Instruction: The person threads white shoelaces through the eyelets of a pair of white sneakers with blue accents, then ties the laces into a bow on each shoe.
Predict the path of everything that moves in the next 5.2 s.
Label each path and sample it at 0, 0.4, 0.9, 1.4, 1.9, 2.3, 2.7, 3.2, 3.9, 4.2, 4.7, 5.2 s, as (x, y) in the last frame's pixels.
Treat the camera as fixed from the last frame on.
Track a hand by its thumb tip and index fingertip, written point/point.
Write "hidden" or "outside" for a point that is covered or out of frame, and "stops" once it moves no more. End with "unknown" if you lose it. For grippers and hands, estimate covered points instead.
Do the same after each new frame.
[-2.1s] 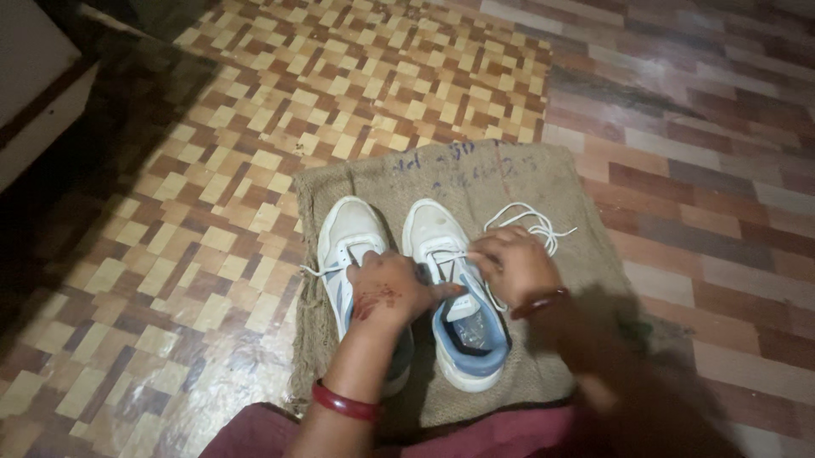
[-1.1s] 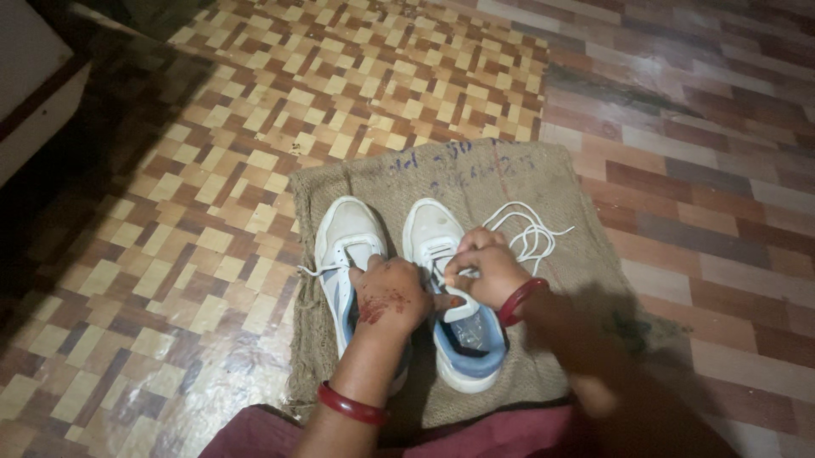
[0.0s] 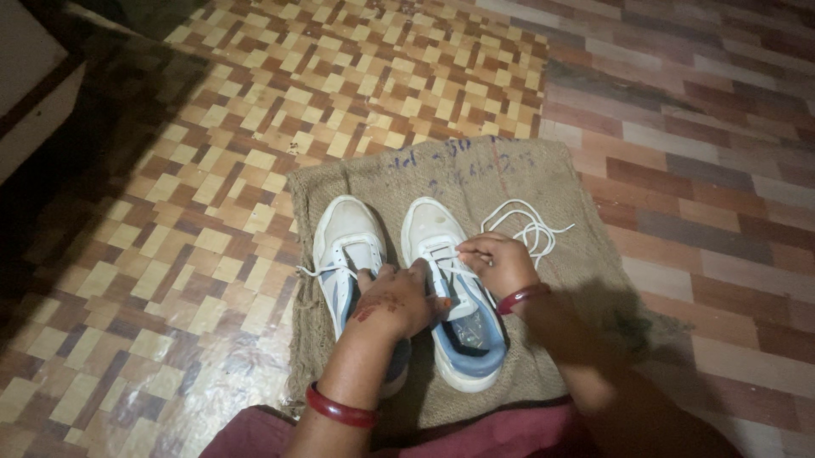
white shoelace: (507, 238) (507, 238) (510, 234) (507, 239) (494, 254) (510, 236) (508, 233) (503, 249) (521, 251) (519, 251) (494, 239) (486, 252)
left hand: (452, 303)/(422, 277) (452, 303)/(424, 285) (456, 303)/(425, 286) (456, 300)/(423, 284) (463, 299)/(422, 288) (463, 296)/(417, 263) (462, 292)/(422, 273) (427, 245)/(412, 222) (474, 294)/(475, 276) (471, 288)/(464, 277) (368, 251)/(370, 252) (451, 271)/(451, 260)
right hand: (462, 259)/(460, 250) (462, 258)/(456, 249) (456, 264)/(457, 256) (453, 259)/(455, 256) (487, 248)/(482, 237) (453, 288)/(471, 270) (464, 274)/(476, 261) (507, 279)/(509, 268) (484, 294)/(483, 288) (494, 294)/(482, 283) (574, 226)/(574, 222) (480, 284)/(472, 271)

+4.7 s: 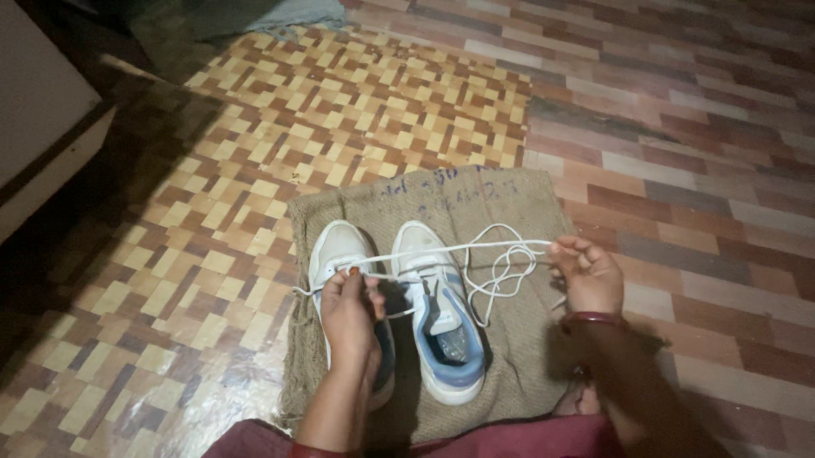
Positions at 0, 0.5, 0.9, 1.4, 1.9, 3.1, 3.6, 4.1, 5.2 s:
white shoelace: (476, 260) (467, 272) (465, 273) (466, 274) (466, 275) (465, 281) (462, 277) (461, 268) (458, 271)
left hand: (356, 272)/(358, 273) (433, 291)/(433, 280) (446, 306)/(443, 294) (447, 309)/(444, 296) (432, 295)/(429, 289) (358, 295)/(340, 252) (437, 305)/(438, 299) (424, 280)/(421, 274) (433, 285)/(430, 285)
right hand: (552, 247)/(553, 243) (463, 303)/(456, 291) (461, 303)/(454, 295) (460, 305)/(453, 295) (481, 288)/(480, 276) (466, 305)/(461, 299) (453, 303)/(453, 294) (444, 291)/(454, 275) (462, 288)/(452, 284)

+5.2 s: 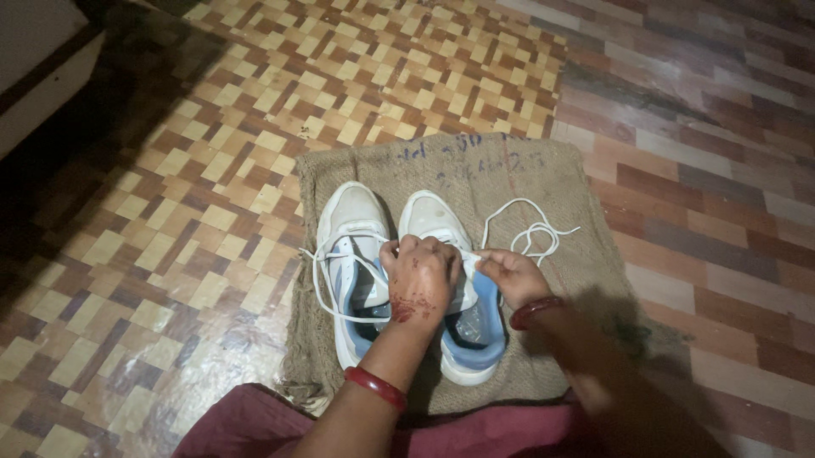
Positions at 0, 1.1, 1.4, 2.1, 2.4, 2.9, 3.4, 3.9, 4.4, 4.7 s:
white shoelace: (485, 246) (487, 244) (491, 240) (519, 245) (501, 245) (497, 240) (507, 240) (525, 236) (533, 242) (537, 251)
left hand: (457, 259)/(454, 258) (458, 258)/(452, 259) (461, 263)/(458, 245) (455, 263)/(456, 248) (402, 238)/(405, 223) (487, 315)/(477, 282) (484, 330)/(484, 272) (477, 331)/(475, 272) (435, 270)/(430, 263) (443, 257)/(434, 246)
right hand: (480, 264)/(470, 258) (477, 256)/(471, 256) (474, 256)/(470, 255) (601, 229)/(601, 216) (557, 242)/(554, 233) (487, 262)/(480, 245) (543, 251)/(535, 240) (621, 208)/(618, 204) (774, 173)/(798, 172) (682, 179)/(653, 181)

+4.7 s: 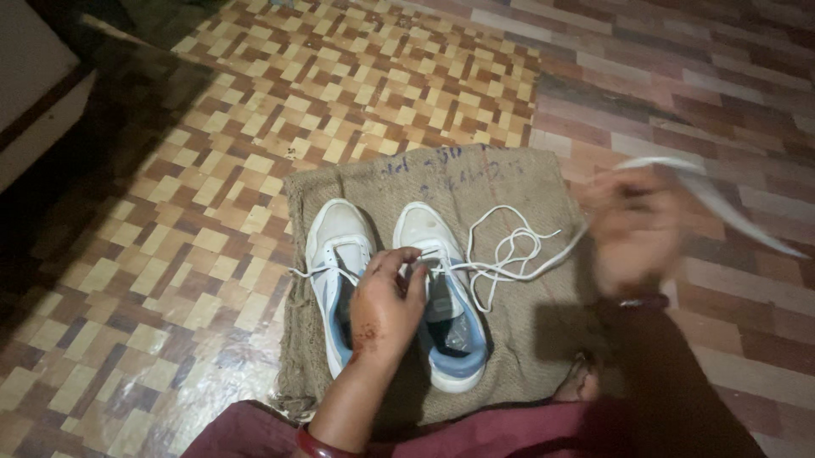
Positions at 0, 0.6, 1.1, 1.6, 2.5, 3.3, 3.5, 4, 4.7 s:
white sneaker with blue accents: (442, 298) (442, 298) (442, 298) (442, 298) (443, 298) (439, 298) (439, 297) (441, 300) (436, 281)
white shoelace: (516, 258) (466, 254) (464, 225) (474, 235) (474, 238) (484, 231) (492, 228) (483, 252) (484, 253)
left hand: (426, 268)/(418, 257) (376, 236)/(371, 217) (381, 262)/(389, 234) (404, 282)/(417, 270) (418, 273)/(416, 276) (438, 272)/(421, 264) (434, 279)/(421, 265) (439, 282)/(418, 268) (436, 298)/(444, 263)
right hand: (646, 184)/(619, 186) (488, 219)/(479, 206) (448, 268)/(444, 259) (444, 278)/(442, 269) (440, 286)/(436, 271) (442, 286)/(441, 274) (446, 279)/(449, 275) (499, 250)/(498, 251) (475, 205)/(476, 201)

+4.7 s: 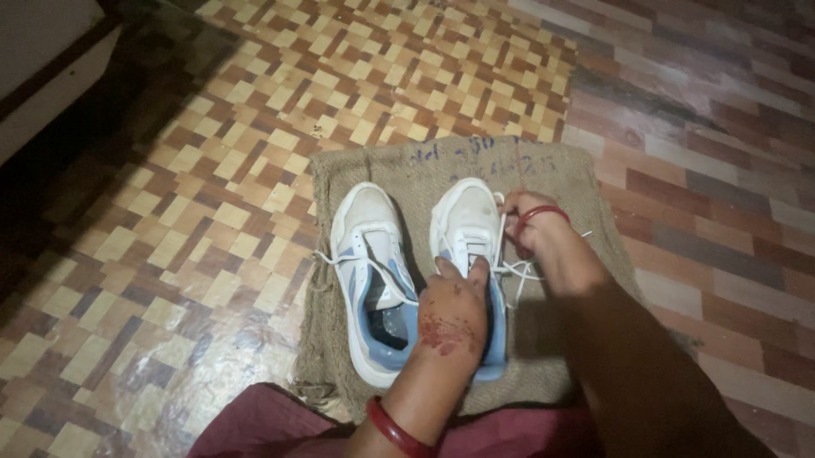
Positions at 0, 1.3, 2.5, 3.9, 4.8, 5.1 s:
white shoelace: (506, 252) (518, 245) (536, 241) (536, 241) (527, 244) (499, 238)
left hand: (464, 296)/(473, 261) (437, 270)/(428, 248) (466, 277)/(443, 272) (471, 289)/(471, 241) (470, 232)/(467, 224) (369, 203)/(364, 192)
right hand: (499, 203)/(501, 199) (612, 214)/(605, 217) (476, 294)/(495, 283) (513, 288)/(485, 258) (582, 260)/(569, 252) (560, 255)/(554, 250)

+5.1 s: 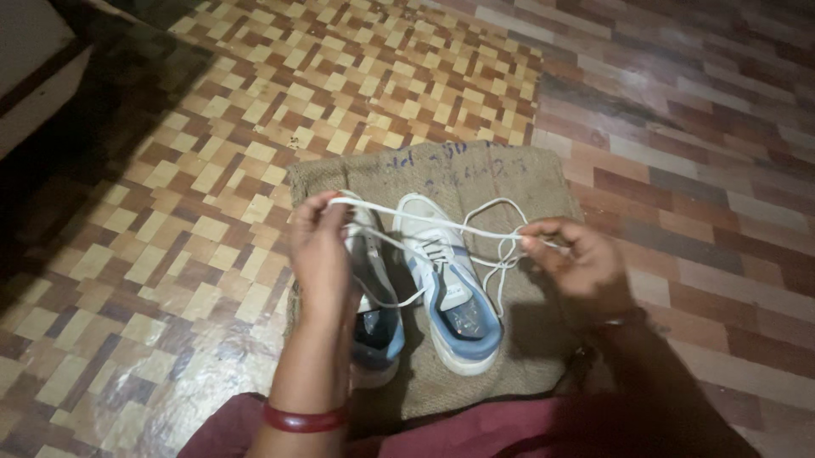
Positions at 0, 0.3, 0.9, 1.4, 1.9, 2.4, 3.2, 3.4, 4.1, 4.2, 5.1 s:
white shoelace: (467, 237) (469, 243) (468, 245) (465, 244) (464, 242) (463, 243) (462, 242) (464, 242) (467, 242) (469, 248) (498, 245)
left hand: (341, 208)/(336, 197) (395, 235)/(400, 198) (437, 266)/(439, 260) (445, 269)/(440, 269) (447, 270)/(442, 269) (448, 269)/(443, 270) (448, 269)/(442, 270) (446, 274)/(443, 276) (455, 273)/(444, 259) (465, 279)/(453, 264) (412, 259)/(403, 249)
right hand: (524, 249)/(520, 246) (455, 291)/(454, 275) (456, 282)/(465, 262) (473, 270)/(465, 265) (481, 270)/(471, 265) (478, 270)/(467, 266) (471, 268)/(462, 265) (468, 274)/(460, 266) (467, 269)/(461, 266) (479, 262)/(470, 257) (527, 286)/(523, 272)

